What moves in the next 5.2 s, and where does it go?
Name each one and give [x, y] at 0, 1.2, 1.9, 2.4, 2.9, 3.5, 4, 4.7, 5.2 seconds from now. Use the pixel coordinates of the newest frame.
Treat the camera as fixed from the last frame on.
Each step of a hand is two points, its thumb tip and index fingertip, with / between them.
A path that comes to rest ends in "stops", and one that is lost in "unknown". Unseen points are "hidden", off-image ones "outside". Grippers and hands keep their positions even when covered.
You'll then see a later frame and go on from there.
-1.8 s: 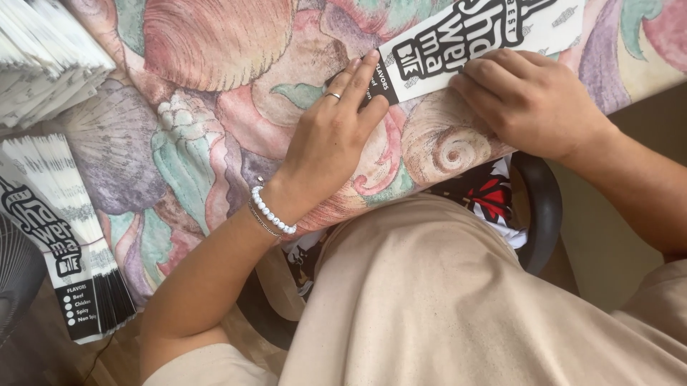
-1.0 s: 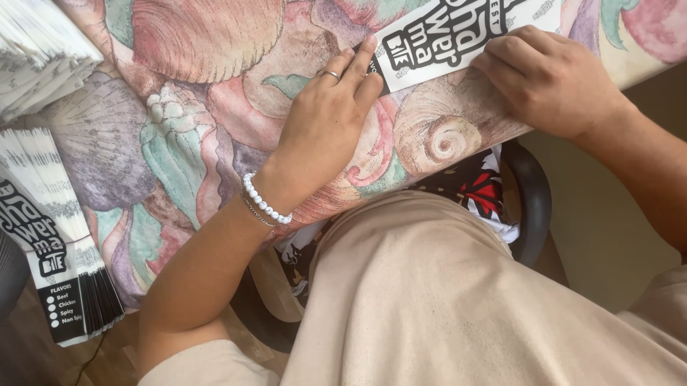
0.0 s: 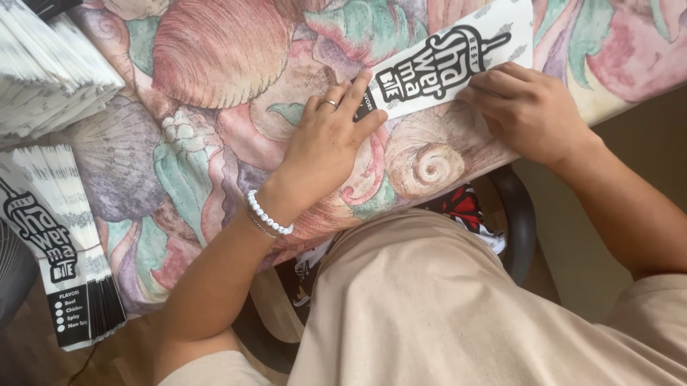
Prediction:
white and black printed shawarma paper wrapper: [429, 73] [425, 66] [426, 73] [426, 70] [428, 69] [425, 74] [424, 69] [409, 82] outside
left hand: [344, 129]/[379, 119] [338, 135]/[401, 109] [339, 128]/[373, 108] [361, 124]/[385, 114] [361, 116]/[383, 116] [375, 125]/[393, 97] [407, 59]/[401, 44] [396, 62]/[377, 85] outside
right hand: [476, 96]/[460, 95] [489, 32]/[480, 44] [515, 85]/[493, 89] [491, 85]/[484, 89] [494, 83]/[489, 86] [462, 24]/[436, 38] [416, 67]/[408, 17] [514, 5]/[517, 8] outside

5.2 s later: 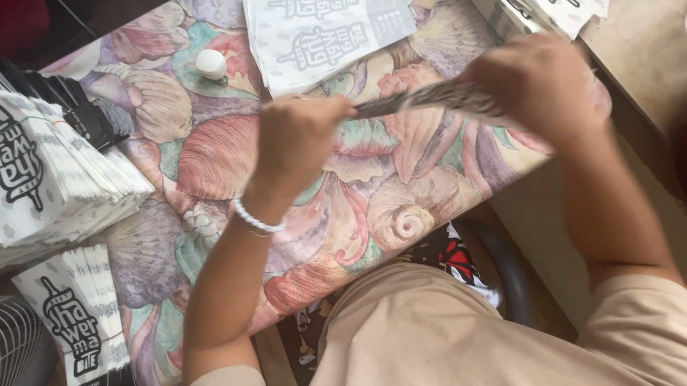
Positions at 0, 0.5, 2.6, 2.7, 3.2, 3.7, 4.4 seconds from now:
white and black printed shawarma paper wrapper: [327, 27] [327, 27] [315, 54] [301, 74] [305, 117] [303, 92] [302, 96]
left hand: [353, 101]/[348, 109] [311, 94]/[288, 53] [211, 58]/[243, 58] [218, 74]/[245, 74] [245, 125]/[235, 112] [251, 129]/[251, 115] [259, 127]/[257, 121]
right hand: [475, 68]/[477, 74] [367, 41]/outside [298, 79]/[303, 76] [299, 115]/[291, 122] [353, 80]/[361, 54] [359, 71]/[367, 50] [360, 69]/[369, 45]

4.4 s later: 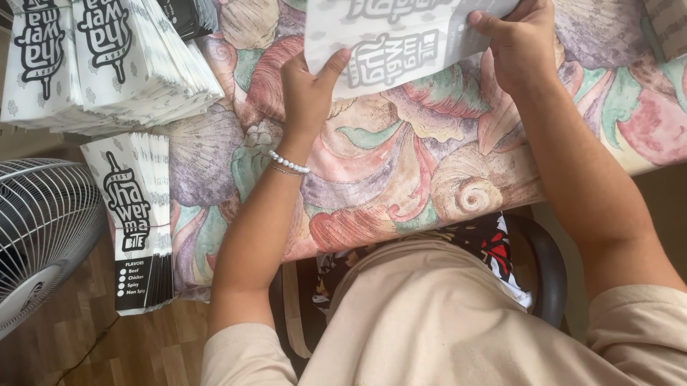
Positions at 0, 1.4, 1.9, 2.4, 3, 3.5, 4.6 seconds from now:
white and black printed shawarma paper wrapper: [403, 30] [399, 29] [397, 24] [457, 125] [435, 146] stops
left hand: [348, 53]/[346, 48] [345, 53]/[344, 43] [346, 56]/[349, 45] [332, 126]/[333, 94] [368, 88]/[367, 87] [363, 90]/[366, 88] [335, 90]/[328, 101]

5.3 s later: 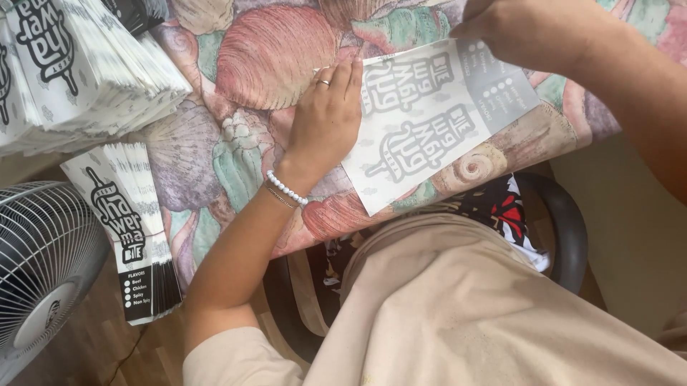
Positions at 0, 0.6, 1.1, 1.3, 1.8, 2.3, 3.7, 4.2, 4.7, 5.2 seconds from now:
white and black printed shawarma paper wrapper: [427, 109] [421, 115] [421, 119] [422, 117] [424, 117] [420, 114] [495, 38] [467, 9] [464, 49] [435, 66]
left hand: [353, 95]/[358, 61] [351, 95]/[378, 49] [357, 95]/[381, 59] [359, 100]/[379, 59] [357, 100]/[378, 59] [357, 92]/[369, 56] [424, 44]/[415, 43] [400, 49]/[394, 48] [343, 54]/[345, 25] [344, 64]/[348, 59]
right hand: [487, 27]/[451, 37] [488, 43]/[431, 48] [479, 49]/[419, 52] [490, 53]/[443, 53] [546, 20]/[535, 29] [452, 62]/[444, 55] [563, 45]/outside [509, 22]/[512, 15] [455, 0]/outside unknown

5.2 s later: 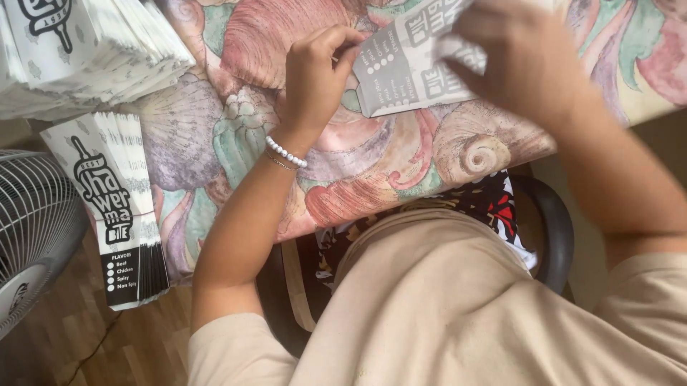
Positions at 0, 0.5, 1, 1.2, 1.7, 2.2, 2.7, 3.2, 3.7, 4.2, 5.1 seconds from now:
white and black printed shawarma paper wrapper: [451, 54] [475, 55] [481, 61] [482, 60] [475, 65] [470, 62] [465, 66] stops
left hand: [360, 46]/[365, 40] [387, 101]/[388, 96] [384, 111]/[384, 109] [383, 109]/[385, 107] [375, 107]/[386, 103] [370, 107]/[381, 110] [378, 111]/[383, 117] [358, 108]/[380, 111] [367, 102]/[384, 107] [384, 112]/[395, 98] [376, 110]/[423, 93]

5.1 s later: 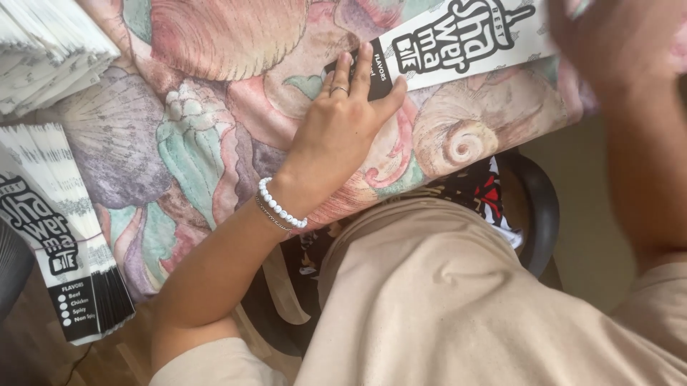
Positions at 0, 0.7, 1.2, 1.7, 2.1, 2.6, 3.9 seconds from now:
white and black printed shawarma paper wrapper: [449, 45] [452, 42] [449, 44] [449, 43] [447, 50] [446, 39] outside
left hand: [350, 101]/[403, 78] [352, 102]/[394, 86] [366, 121]/[395, 88] [359, 119]/[400, 87] [360, 119]/[409, 88] [382, 62]/[362, 29] outside
right hand: [502, 20]/[499, 29] [543, 66]/[510, 62] [503, 75]/[495, 69] [537, 60]/[529, 70] [461, 44]/[417, 31] outside outside

